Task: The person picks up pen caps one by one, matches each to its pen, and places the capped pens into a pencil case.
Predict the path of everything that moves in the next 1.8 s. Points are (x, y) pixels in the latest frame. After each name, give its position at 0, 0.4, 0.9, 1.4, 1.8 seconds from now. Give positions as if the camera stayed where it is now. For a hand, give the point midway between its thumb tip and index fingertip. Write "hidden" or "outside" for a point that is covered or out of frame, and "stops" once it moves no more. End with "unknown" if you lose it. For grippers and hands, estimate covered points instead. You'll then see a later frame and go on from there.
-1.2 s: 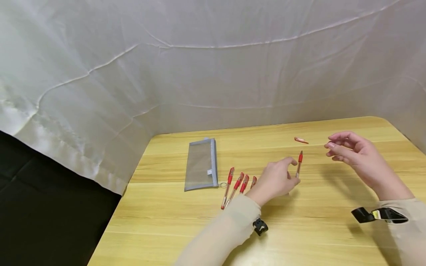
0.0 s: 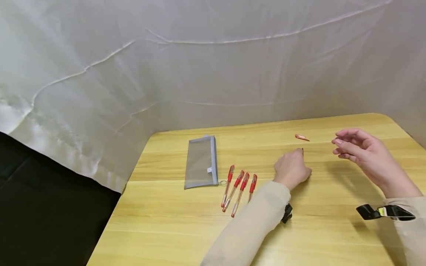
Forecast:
red gel pen: (300, 164) (301, 164) (300, 166) (295, 170) (295, 173)
left hand: (308, 163) (303, 167) (302, 171) (298, 176) (296, 180)

